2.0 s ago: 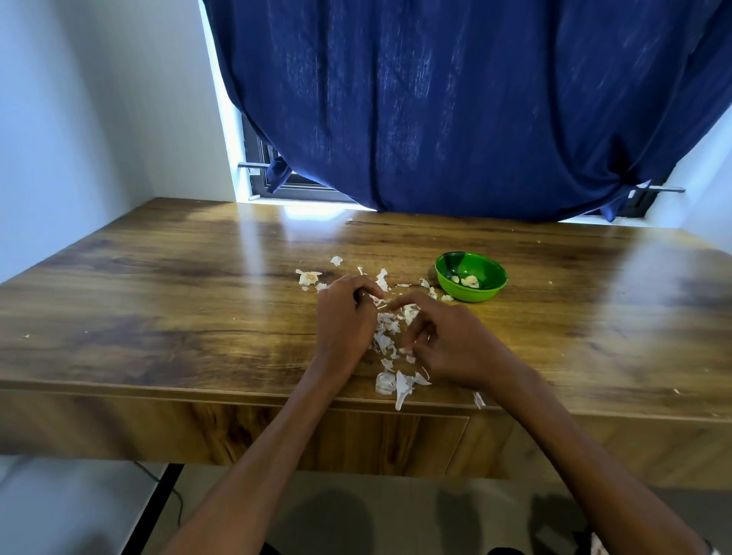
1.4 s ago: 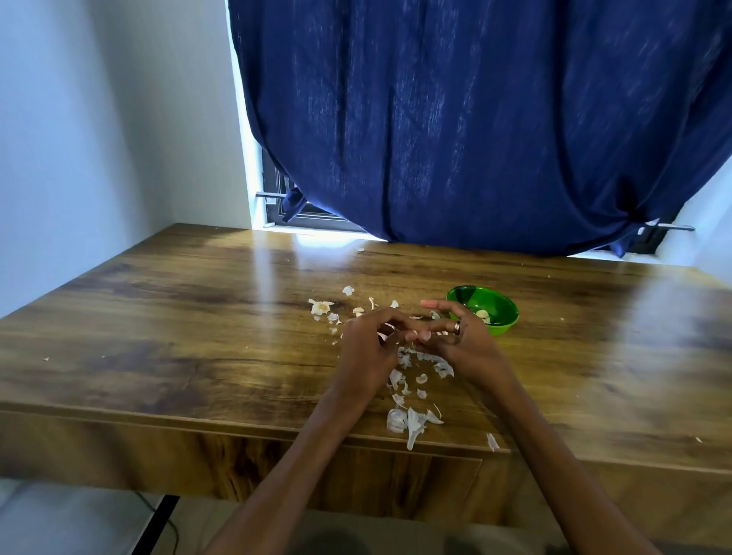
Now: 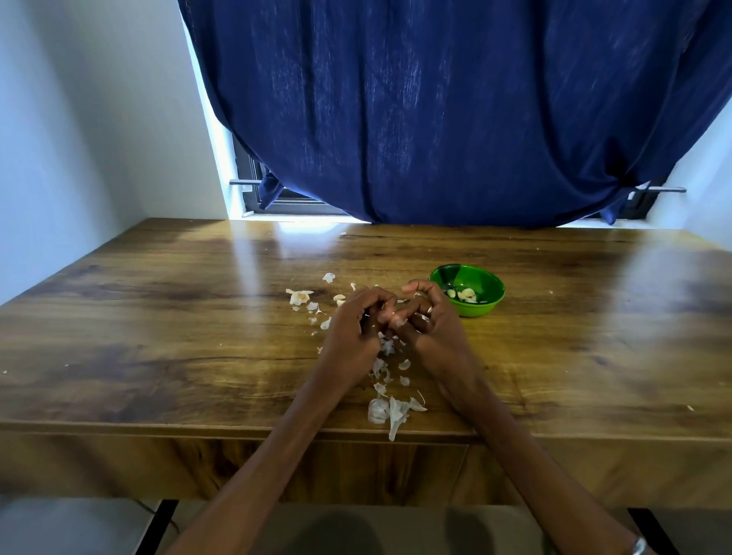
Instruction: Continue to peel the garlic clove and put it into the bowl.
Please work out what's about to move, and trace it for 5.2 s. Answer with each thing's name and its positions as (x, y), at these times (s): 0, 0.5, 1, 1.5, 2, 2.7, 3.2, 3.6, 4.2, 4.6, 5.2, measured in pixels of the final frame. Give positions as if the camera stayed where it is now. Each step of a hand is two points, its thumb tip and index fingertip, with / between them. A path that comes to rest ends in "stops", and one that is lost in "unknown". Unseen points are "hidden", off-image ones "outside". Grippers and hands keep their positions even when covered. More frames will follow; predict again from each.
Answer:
left hand: (379, 322)/(397, 311) (372, 315)/(384, 301) (392, 305)/(371, 274) (380, 304)/(368, 272) (381, 311)/(383, 304) (372, 313)/(385, 298) (374, 320)/(396, 301) (370, 308)/(385, 296) (381, 308)/(387, 300) (391, 307)/(386, 298) (388, 305)/(383, 296)
right hand: (389, 325)/(400, 291) (388, 314)/(388, 290) (397, 310)/(392, 300) (386, 318)/(383, 308) (386, 316)/(395, 293) (390, 332)/(395, 302) (391, 334)/(389, 304) (390, 320)/(388, 293) (399, 311)/(399, 292) (400, 315)/(398, 292) (398, 316)/(387, 298)

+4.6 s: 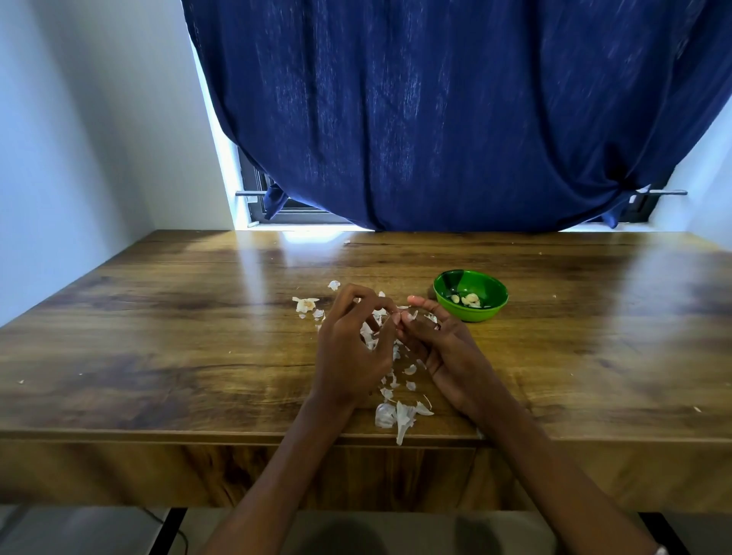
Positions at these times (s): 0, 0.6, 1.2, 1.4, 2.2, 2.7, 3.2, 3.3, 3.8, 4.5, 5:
small garlic clove: (400, 314) (397, 314) (400, 316) (400, 315) (403, 311) (398, 313) (396, 315) (396, 314) (398, 318) (396, 319) (467, 278)
left hand: (395, 313)/(391, 304) (393, 311)/(388, 302) (400, 317)/(393, 307) (402, 319)/(395, 308) (391, 317)/(389, 288) (392, 313)/(378, 281) (393, 314)/(377, 284) (393, 315)/(378, 282) (397, 320)/(377, 275) (396, 321)/(369, 284) (306, 331)/(300, 286)
right hand: (405, 320)/(402, 298) (402, 322)/(392, 304) (402, 323)/(391, 311) (401, 324)/(393, 311) (407, 315)/(400, 310) (403, 319)/(391, 315) (401, 316)/(393, 316) (402, 316)/(394, 317) (397, 319)/(391, 321) (402, 321)/(398, 324) (473, 278)/(467, 273)

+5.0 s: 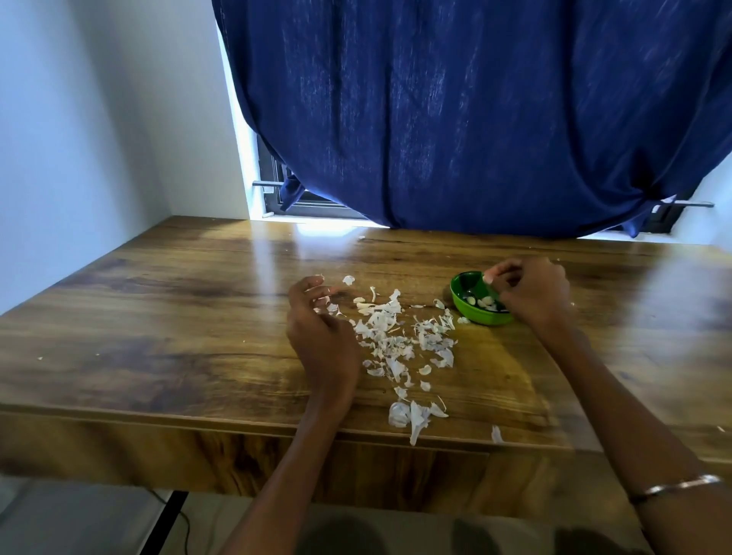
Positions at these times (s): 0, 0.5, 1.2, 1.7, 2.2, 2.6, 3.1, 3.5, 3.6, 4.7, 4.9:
pale garlic clove: (365, 309) (365, 309) (365, 309) (357, 300) (371, 284) (409, 298) (400, 306) (405, 315) (405, 316) (395, 306) (395, 305)
left hand: (322, 324)/(319, 279) (311, 327)/(307, 296) (313, 327)/(308, 296) (317, 325)/(311, 295) (343, 317)/(350, 290) (397, 307)/(395, 293) (395, 306)/(392, 301) (397, 312)/(396, 306) (396, 314)/(398, 308) (382, 307)/(391, 295) (383, 303)/(388, 292)
right hand: (492, 280)/(486, 275) (430, 286)/(418, 280) (403, 305)/(384, 306) (358, 299)/(354, 300) (377, 286)/(367, 274) (405, 307)/(408, 297) (397, 313)/(408, 292) (397, 318)/(406, 290) (403, 319)/(409, 287) (394, 313)/(403, 275) (398, 315)/(406, 274)

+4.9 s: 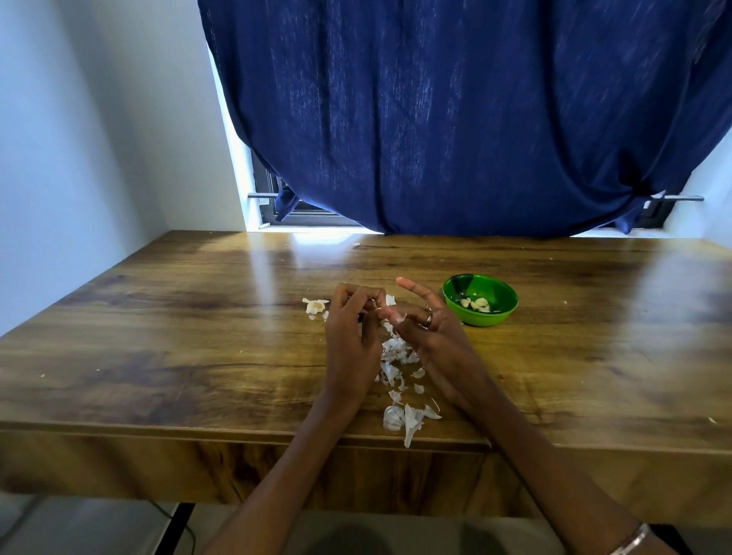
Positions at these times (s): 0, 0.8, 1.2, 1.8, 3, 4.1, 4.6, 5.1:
pale garlic clove: (385, 311) (401, 311) (396, 319) (396, 326) (390, 323) (402, 307) (396, 315) (396, 314)
left hand: (375, 309)/(380, 298) (393, 316)/(391, 304) (390, 315)/(392, 314) (399, 330)/(401, 329) (382, 318)/(391, 320) (376, 327)/(390, 305) (388, 321)/(385, 314) (391, 321)/(387, 315)
right hand: (389, 321)/(397, 280) (399, 317)/(403, 289) (389, 323)/(404, 286) (392, 332)/(402, 285) (387, 323)/(405, 285) (398, 312)/(419, 282) (392, 320)/(406, 287) (395, 319)/(419, 268)

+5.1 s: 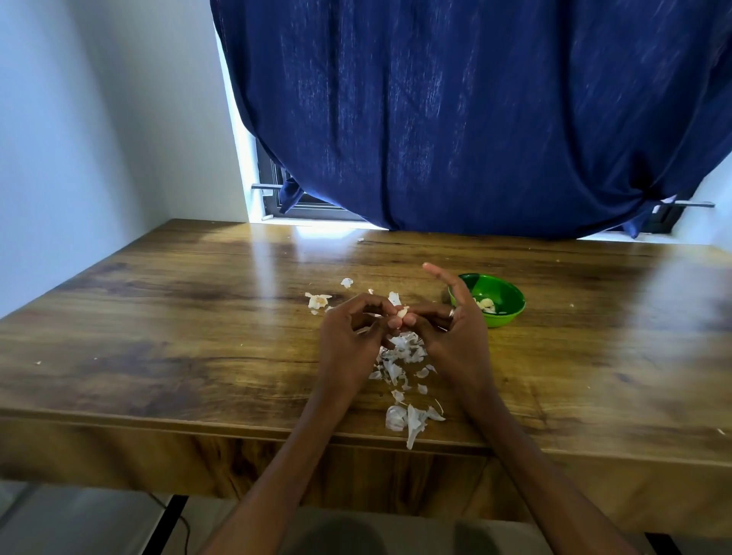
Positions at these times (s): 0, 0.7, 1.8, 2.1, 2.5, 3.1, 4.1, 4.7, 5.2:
left hand: (397, 319)/(392, 313) (399, 324)/(396, 327) (381, 317)/(393, 320) (379, 311)/(386, 315) (404, 316)/(382, 301) (392, 320)/(387, 309) (403, 317)/(401, 312) (400, 321)/(399, 307) (397, 316)/(398, 316)
right hand: (401, 317)/(426, 266) (397, 325)/(418, 268) (389, 319)/(415, 269) (386, 316)/(422, 263) (397, 314)/(431, 266) (398, 315)/(407, 286) (397, 317)/(395, 305) (391, 319)/(388, 316) (393, 313)/(393, 310)

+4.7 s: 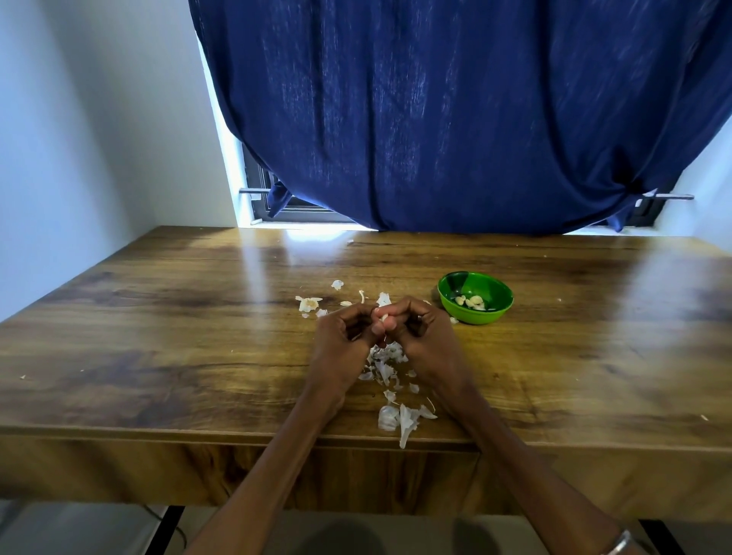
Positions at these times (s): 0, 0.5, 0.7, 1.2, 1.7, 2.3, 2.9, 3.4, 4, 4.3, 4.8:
left hand: (390, 321)/(389, 307) (387, 317)/(388, 317) (386, 318)/(383, 315) (390, 319)/(390, 316) (375, 313)/(376, 316) (377, 311)/(352, 311) (364, 311)/(373, 299) (381, 313)/(384, 298) (380, 311)/(383, 303) (381, 314)/(380, 316) (377, 315)/(375, 307)
right hand: (381, 320)/(378, 317) (383, 314)/(383, 311) (385, 314)/(383, 308) (382, 318)/(385, 319) (387, 314)/(386, 308) (387, 310)/(384, 301) (399, 307)/(393, 297) (399, 304)/(391, 302) (381, 321)/(392, 294) (383, 321)/(387, 293) (383, 318)/(391, 286)

